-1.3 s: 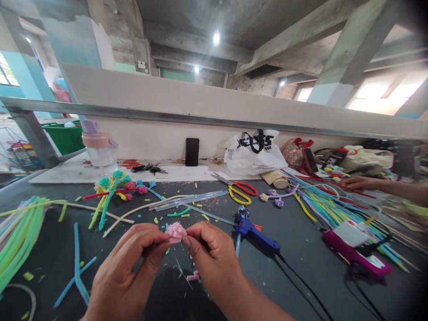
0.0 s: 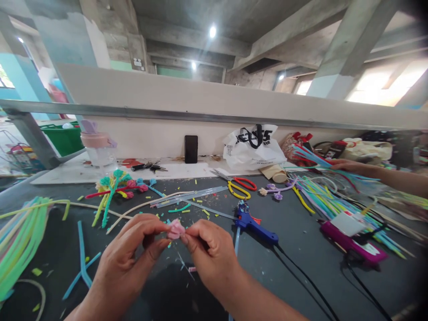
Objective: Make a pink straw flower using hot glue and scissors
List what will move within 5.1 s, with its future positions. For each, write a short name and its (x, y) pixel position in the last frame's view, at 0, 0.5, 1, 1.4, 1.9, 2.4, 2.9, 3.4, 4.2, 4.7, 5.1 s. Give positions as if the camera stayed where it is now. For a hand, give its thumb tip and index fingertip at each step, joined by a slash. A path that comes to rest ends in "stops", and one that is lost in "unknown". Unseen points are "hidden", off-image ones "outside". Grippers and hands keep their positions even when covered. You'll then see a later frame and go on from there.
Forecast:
pink straw flower: (176, 230) (173, 234) (175, 237) (176, 230) (175, 231) (175, 234) (175, 231) (175, 234) (173, 234) (172, 235) (170, 240)
left hand: (165, 240)/(169, 234) (166, 241)/(173, 232) (171, 241)/(176, 232) (166, 239)/(170, 235) (167, 240)/(174, 237) (167, 241)/(172, 243) (168, 242)/(173, 238) (166, 243)/(172, 242) (168, 244)/(172, 243) (164, 234)/(168, 239) (168, 235)/(169, 245)
right hand: (183, 234)/(183, 245) (174, 241)/(172, 231) (177, 236)/(174, 247) (180, 234)/(177, 239) (180, 235)/(176, 239) (180, 238)/(177, 241) (180, 239)/(177, 240) (183, 240)/(179, 243) (182, 240)/(176, 242) (180, 241)/(175, 238) (179, 243)/(172, 244)

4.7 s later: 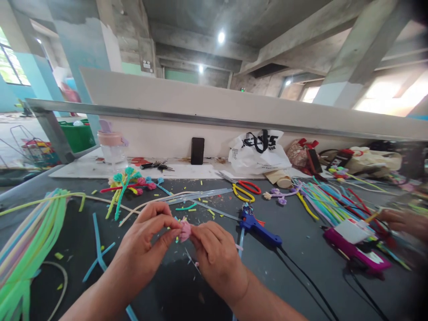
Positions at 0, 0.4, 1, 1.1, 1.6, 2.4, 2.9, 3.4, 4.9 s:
pink straw flower: (185, 230) (182, 234) (180, 247) (179, 255) (182, 273) (185, 273) (191, 257) (193, 246) (190, 229)
left hand: (178, 228)/(181, 232) (181, 230)/(181, 239) (169, 229)/(176, 231) (173, 237)/(180, 240) (179, 261)/(182, 269) (178, 262)/(177, 271) (179, 248)/(179, 255) (188, 246)/(185, 251) (186, 233)/(181, 242)
right hand: (191, 235)/(186, 233) (190, 237)/(183, 238) (187, 245)/(182, 249) (184, 252)/(181, 257) (184, 272)/(187, 279) (187, 271)/(190, 281) (194, 258)/(191, 261) (195, 246)/(193, 253) (192, 232)/(192, 238)

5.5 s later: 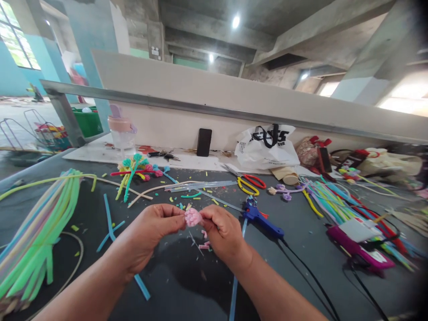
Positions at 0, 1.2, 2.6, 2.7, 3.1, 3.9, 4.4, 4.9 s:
pink straw flower: (193, 217) (196, 209) (197, 212) (197, 213) (198, 217) (202, 222) (203, 230) (204, 244)
left hand: (195, 220)/(189, 225) (196, 212)/(191, 224) (194, 219)/(197, 220) (194, 220)/(196, 221) (195, 224)/(200, 227) (176, 207)/(183, 204) (186, 220)/(193, 222) (200, 242)/(200, 242)
right hand: (200, 218)/(196, 222) (197, 213)/(196, 219) (199, 216)/(196, 223) (199, 216)/(196, 224) (198, 221)/(198, 231) (211, 217)/(201, 217) (210, 232)/(206, 227) (208, 243)/(207, 239)

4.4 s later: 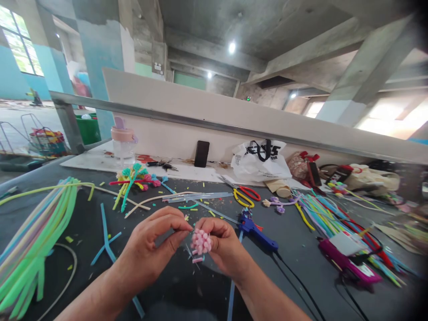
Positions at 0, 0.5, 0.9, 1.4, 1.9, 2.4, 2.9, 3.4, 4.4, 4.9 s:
pink straw flower: (201, 242) (202, 255) (199, 253) (198, 251) (199, 251) (196, 247) (197, 252) (195, 254) (207, 246) (207, 248)
left hand: (185, 231)/(192, 233) (199, 253)/(198, 253) (190, 245)/(194, 251) (188, 238)/(191, 240) (189, 245)/(199, 246) (190, 238)/(188, 242) (188, 245)/(198, 247) (188, 246)/(196, 251) (189, 239)/(194, 242) (198, 247)/(197, 252)
right hand: (207, 243)/(204, 238) (206, 254)/(204, 251) (204, 252)/(204, 249) (202, 250)/(202, 249) (201, 250)/(202, 248) (201, 248)/(201, 246) (200, 249)/(200, 248) (199, 253)/(199, 252) (213, 244)/(211, 242) (212, 246)/(208, 244)

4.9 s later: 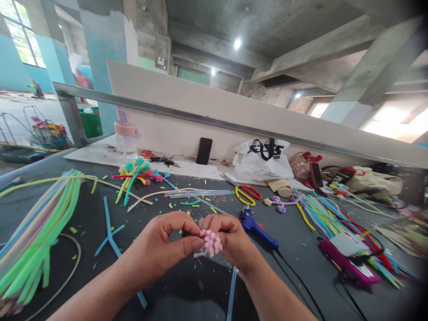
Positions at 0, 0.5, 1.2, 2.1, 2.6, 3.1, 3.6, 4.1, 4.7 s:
pink straw flower: (211, 243) (207, 235) (200, 234) (203, 235) (201, 241) (200, 235) (228, 215) (223, 204) (208, 211)
left hand: (202, 241)/(201, 246) (199, 233)/(196, 238) (191, 231)/(194, 239) (195, 230)/(196, 235) (191, 237)/(197, 247) (194, 233)/(196, 239) (184, 196)/(182, 196) (210, 221)/(207, 217) (207, 219)/(205, 210)
right hand: (216, 240)/(212, 239) (211, 235)/(211, 233) (204, 232)/(205, 232) (209, 234)/(207, 234) (206, 236)/(201, 238) (206, 231)/(201, 234) (233, 217)/(224, 223) (226, 205)/(220, 213) (212, 218)/(205, 222)

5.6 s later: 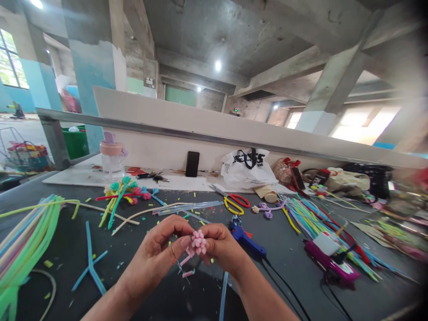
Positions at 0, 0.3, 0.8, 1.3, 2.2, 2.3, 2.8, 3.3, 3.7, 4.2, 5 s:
pink straw flower: (199, 243) (198, 248) (198, 253) (196, 253) (188, 234) (189, 235) (198, 228) (195, 229) (193, 228) (191, 235) (193, 231)
left hand: (190, 236)/(193, 239) (193, 240)/(194, 246) (194, 242)/(191, 249) (191, 245)/(197, 249) (193, 237)/(192, 228) (193, 238)/(194, 232) (187, 238)/(189, 219) (187, 238)/(190, 238) (187, 234)/(189, 239) (186, 237)/(191, 241) (188, 240)/(192, 240)
right hand: (203, 245)/(194, 244) (202, 246)/(197, 250) (202, 250)/(196, 254) (200, 252)/(196, 255) (191, 242)/(189, 232) (195, 244)/(188, 236) (200, 231)/(194, 239) (199, 234)/(193, 237) (196, 233)/(192, 238) (193, 237)/(190, 244) (194, 233)/(192, 242)

